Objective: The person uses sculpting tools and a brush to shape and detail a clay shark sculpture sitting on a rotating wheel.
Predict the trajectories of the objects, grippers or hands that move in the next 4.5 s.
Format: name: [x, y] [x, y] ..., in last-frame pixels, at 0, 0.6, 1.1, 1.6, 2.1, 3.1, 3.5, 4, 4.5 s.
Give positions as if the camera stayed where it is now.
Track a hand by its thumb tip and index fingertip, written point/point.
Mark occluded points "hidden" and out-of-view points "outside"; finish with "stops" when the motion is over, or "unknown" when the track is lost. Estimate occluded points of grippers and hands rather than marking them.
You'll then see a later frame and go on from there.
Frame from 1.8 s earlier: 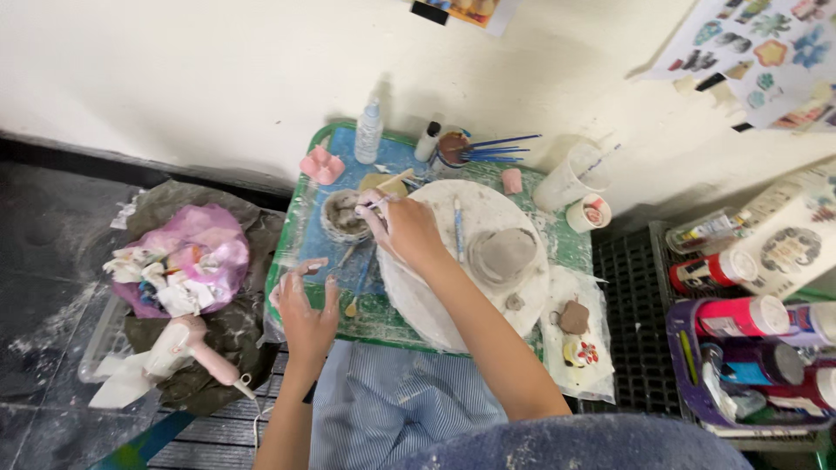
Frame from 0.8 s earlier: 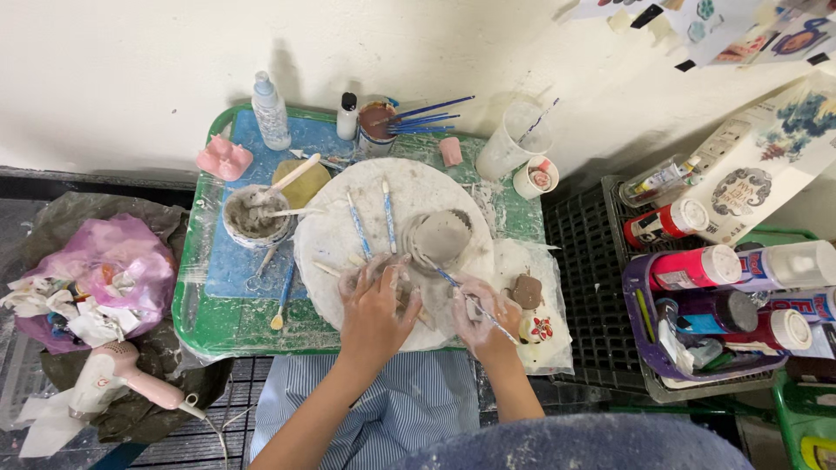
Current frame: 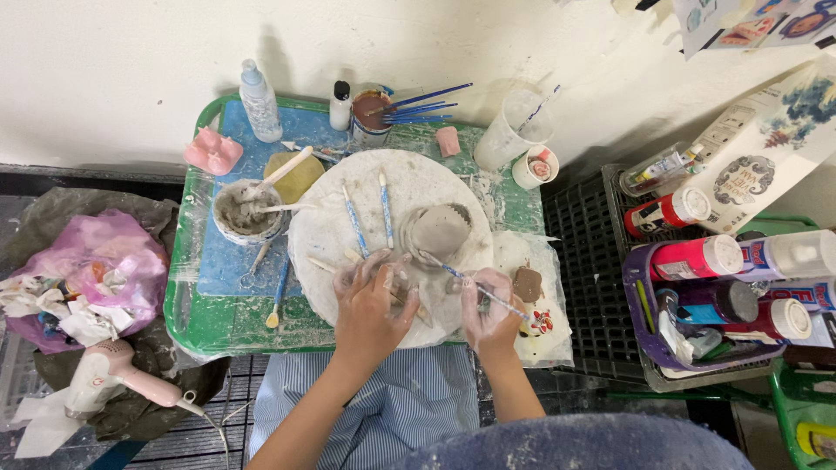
thin blue paintbrush: [481, 290] [477, 289] [474, 291] [479, 286] [491, 278] [458, 271] [465, 265] [472, 284] [486, 288]
right hand: [470, 283]/[478, 279] [469, 282]/[475, 280] [469, 285]/[473, 283] [476, 287]/[485, 281] [484, 275]/[491, 271] [443, 263]/[450, 252] [450, 259]/[455, 247] [458, 281]/[462, 268] [473, 287]/[478, 272]

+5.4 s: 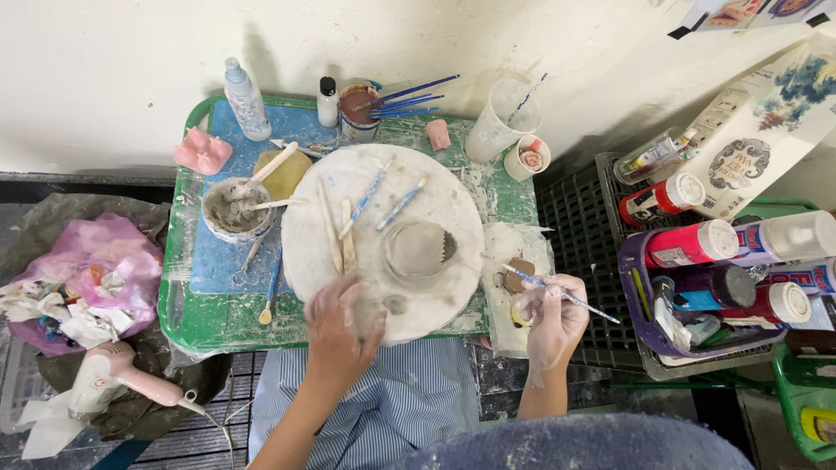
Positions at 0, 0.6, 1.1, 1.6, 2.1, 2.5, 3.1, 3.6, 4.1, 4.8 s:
gray clay shark sculpture: [418, 251] [386, 264] [365, 251] [360, 241] [365, 248] stops
thin blue paintbrush: [551, 289] [487, 272] [498, 280] [436, 241] [423, 271] [422, 278] [419, 277] [424, 273] [466, 280] [474, 292]
blue-handled sculpting tool: [367, 198] [414, 201] [427, 219] stops
blue-handled sculpting tool: [402, 205] [425, 235] [420, 257] [413, 265] [406, 242] [406, 242] [406, 242] [406, 242] [406, 242] [434, 275]
long slim wooden modeling tool: [329, 226] [366, 184] [401, 188] [418, 193] [406, 185] stops
flat wooden modeling knife: [347, 236] [344, 213] [367, 195] [381, 188] [370, 190] stops
small gray clay lump: [395, 304] [353, 261] [318, 224] [329, 201] [321, 216] stops
left hand: [380, 319]/[361, 284] [347, 308]/[328, 272] [354, 320]/[344, 293] [379, 279]/[312, 232] [372, 290]/[315, 239] [368, 287]/[307, 239] [370, 292]/[313, 245] [370, 290]/[311, 248] [348, 305]/[318, 277] [335, 311]/[306, 281]
right hand: [555, 287]/[550, 281] [495, 275]/[488, 274] [479, 270]/[479, 264] [438, 266]/[432, 253] [393, 270]/[408, 258] [406, 273]/[408, 263] [403, 270]/[407, 263] [401, 265]/[410, 262] [441, 279]/[453, 269] [445, 291]/[460, 287]

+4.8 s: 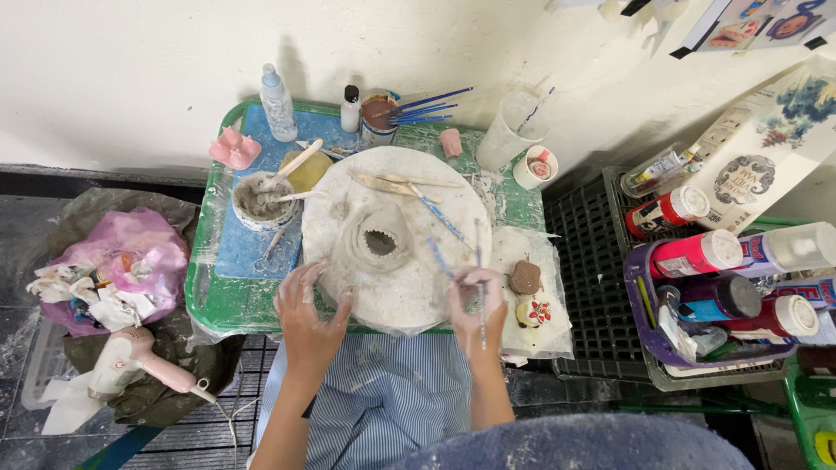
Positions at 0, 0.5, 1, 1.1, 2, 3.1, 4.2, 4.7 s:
thin blue paintbrush: [479, 283] [457, 277] [454, 278] [454, 279] [475, 266] [442, 224] [441, 208] [439, 205]
blue-handled sculpting tool: [441, 218] [441, 218] [441, 218] [441, 218] [441, 218] [427, 209] [428, 199] [426, 197]
blue-handled sculpting tool: [443, 262] [409, 258] [406, 258] [404, 259] [435, 245] hidden [426, 229] [426, 227]
long slim wooden modeling tool: [419, 181] [419, 181] [419, 181] [419, 181] [419, 181] [413, 183] [403, 175] [404, 174]
left hand: [349, 295]/[324, 264] [350, 295]/[324, 265] [350, 296]/[324, 265] [349, 295]/[324, 265] [370, 283]/[335, 235] [379, 294]/[333, 231] [386, 314]/[332, 245] [385, 304]/[342, 243]
right hand: [452, 282]/[466, 278] [432, 281]/[448, 275] [425, 283]/[441, 273] [423, 285]/[440, 274] [454, 268]/[465, 264] [389, 284]/[422, 214] [395, 278]/[444, 211] [398, 278]/[430, 222]

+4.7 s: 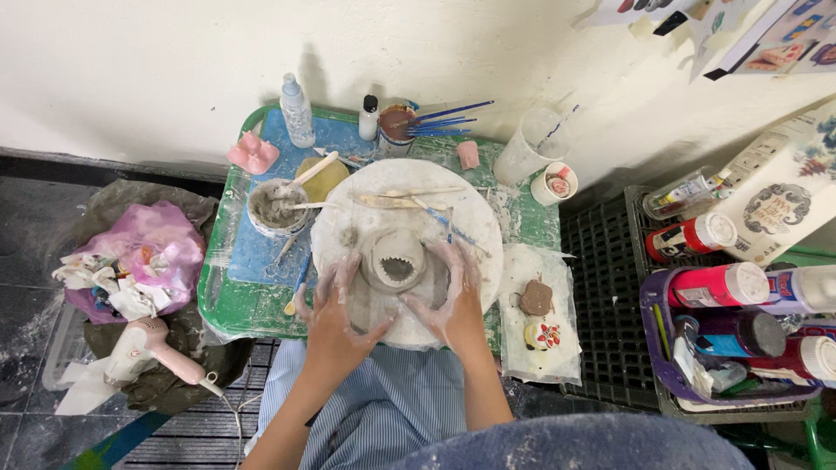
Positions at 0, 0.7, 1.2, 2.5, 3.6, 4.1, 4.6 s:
gray clay shark sculpture: [395, 260] [395, 260] [395, 260] [427, 270] [422, 272] [413, 272] [407, 270]
thin blue paintbrush: [452, 227] [452, 227] [452, 227] [459, 243] [458, 247] [452, 250] [448, 245]
blue-handled sculpting tool: [439, 218] [439, 218] [439, 218] [423, 206] [431, 208] [439, 212] [442, 216]
blue-handled sculpting tool: [437, 249] [437, 247] [437, 247] [449, 228] [455, 233] [458, 243] [457, 247]
long slim wooden modeling tool: [418, 193] [418, 193] [418, 193] [379, 204] [386, 201] [393, 197] [400, 194]
flat wooden modeling knife: [389, 202] [389, 202] [389, 202] [369, 239] [371, 231] [373, 224] [375, 217]
small gray clay lump: [347, 236] [347, 236] [347, 236] hidden hidden [346, 274] [350, 276]
left hand: [392, 324]/[351, 260] [391, 319]/[342, 260] [387, 322]/[350, 266] [376, 323]/[359, 288] [368, 306]/[357, 272] [355, 298]/[329, 252] [356, 293]/[344, 265]
right hand: [406, 297]/[441, 244] [412, 296]/[446, 248] [419, 295]/[446, 257] [437, 324]/[449, 316] [434, 329]/[441, 325] [452, 316]/[458, 308] [453, 309]/[460, 304]

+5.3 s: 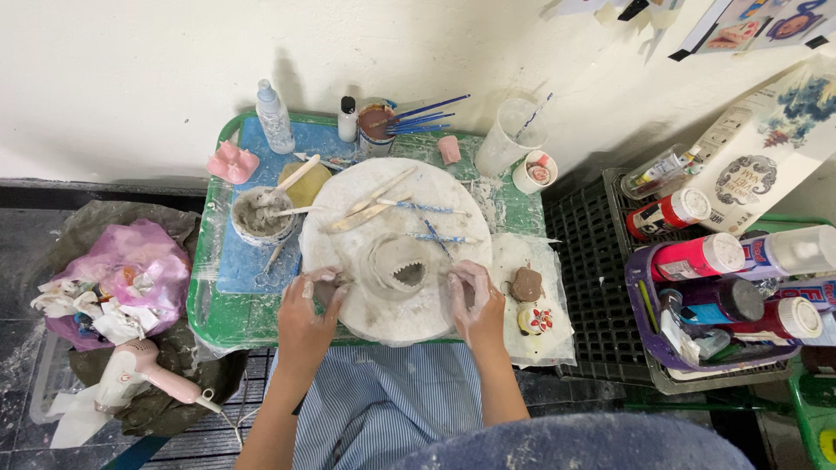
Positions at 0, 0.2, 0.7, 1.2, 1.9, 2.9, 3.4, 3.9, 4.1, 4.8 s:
thin blue paintbrush: [435, 239] [435, 239] [435, 239] [435, 239] [435, 239] [425, 201] [433, 198] stops
blue-handled sculpting tool: [427, 209] [427, 209] [427, 209] [427, 209] [427, 209] [422, 196] [429, 191] stops
blue-handled sculpting tool: [444, 239] [444, 239] [444, 239] [444, 239] [444, 239] [426, 206] [435, 211] stops
small gray clay lump: [340, 277] [338, 277] [335, 278] [332, 271] [329, 263] hidden hidden hidden hidden hidden
left hand: [345, 291]/[330, 273] [346, 299]/[332, 264] [346, 296]/[328, 266] [342, 294]/[336, 260] [337, 276]/[323, 247] [338, 256]/[333, 232] [371, 217]/[373, 194] [381, 202]/[378, 168] [387, 200]/[381, 179] [363, 203]/[365, 194]
right hand: [454, 280]/[459, 267] [450, 279]/[454, 267] [431, 292]/[434, 269] [422, 300]/[425, 285] [467, 269]/[468, 254] [442, 223]/[441, 213] [436, 219]/[431, 200] [428, 188]/[426, 177] [419, 187]/[415, 173] [447, 193]/[445, 183]

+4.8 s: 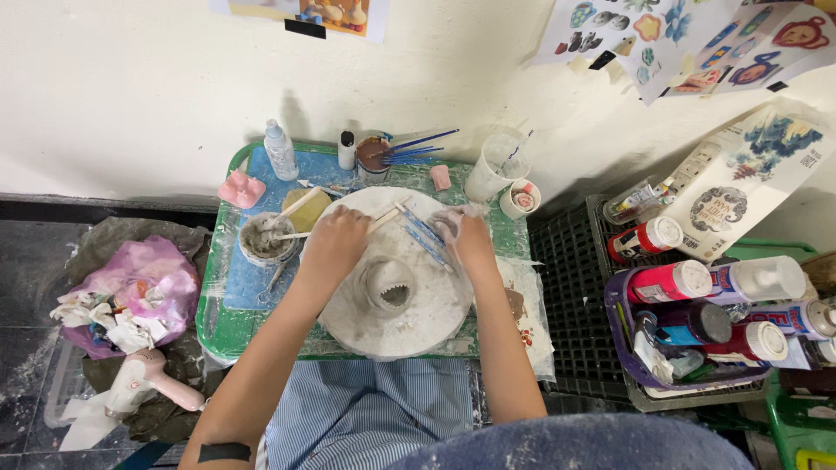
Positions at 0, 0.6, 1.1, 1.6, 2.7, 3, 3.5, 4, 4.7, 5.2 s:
gray clay shark sculpture: [388, 286] [388, 286] [388, 286] [388, 286] [386, 292] [390, 296] [390, 296] [390, 296] [394, 298] [400, 299]
thin blue paintbrush: [425, 234] [425, 234] [425, 234] [425, 234] [445, 249] [446, 245] [446, 245] [446, 245] [441, 238] [435, 233]
long slim wooden modeling tool: [379, 218] [363, 204] [343, 193] [362, 233] [374, 233] [374, 233] [374, 233] [374, 233] [370, 236] [364, 243]
flat wooden modeling knife: [374, 227] [374, 227] [362, 221] [435, 252] [463, 343] [436, 367] [423, 345] [419, 340] [410, 341] [402, 347]
left hand: [362, 233]/[364, 225] [344, 210]/[348, 197] [328, 245]/[309, 215] [343, 262]/[332, 244] [342, 323]/[337, 296] [349, 332]/[343, 307] [369, 345]/[337, 298] [372, 349]/[339, 302] [382, 353]/[345, 310] [394, 365]/[353, 317]
right hand: [441, 224]/[439, 214] [438, 227]/[438, 207] [372, 215]/[372, 202] [453, 237]/[450, 224] [484, 324]/[487, 316] [462, 348]/[461, 337] [468, 344]/[445, 319] [469, 346]/[453, 329] [464, 353]/[450, 333] [466, 358]/[446, 335]

